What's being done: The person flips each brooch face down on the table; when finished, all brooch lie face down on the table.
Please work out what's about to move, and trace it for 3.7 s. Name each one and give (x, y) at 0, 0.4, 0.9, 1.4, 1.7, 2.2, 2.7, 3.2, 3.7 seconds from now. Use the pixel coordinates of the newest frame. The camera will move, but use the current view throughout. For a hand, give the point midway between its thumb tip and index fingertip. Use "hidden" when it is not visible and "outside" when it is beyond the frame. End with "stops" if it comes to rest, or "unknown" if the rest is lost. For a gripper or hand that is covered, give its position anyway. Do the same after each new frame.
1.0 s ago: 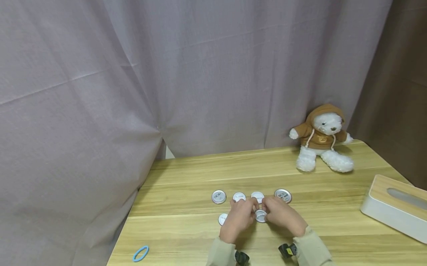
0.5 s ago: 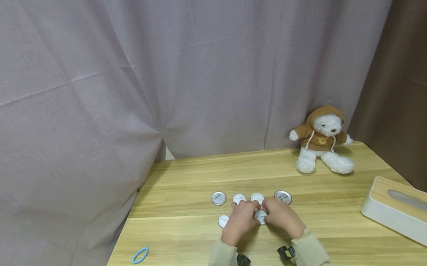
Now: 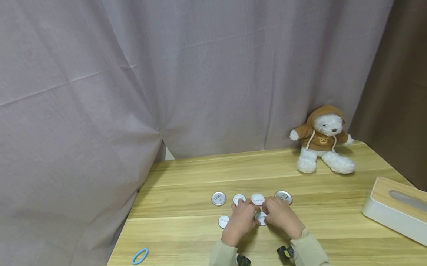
left hand: (266, 218) (266, 220) (272, 215) (283, 221) stops
right hand: (275, 216) (276, 215) (282, 211) (296, 218) (295, 221) (297, 220) (296, 220) stops

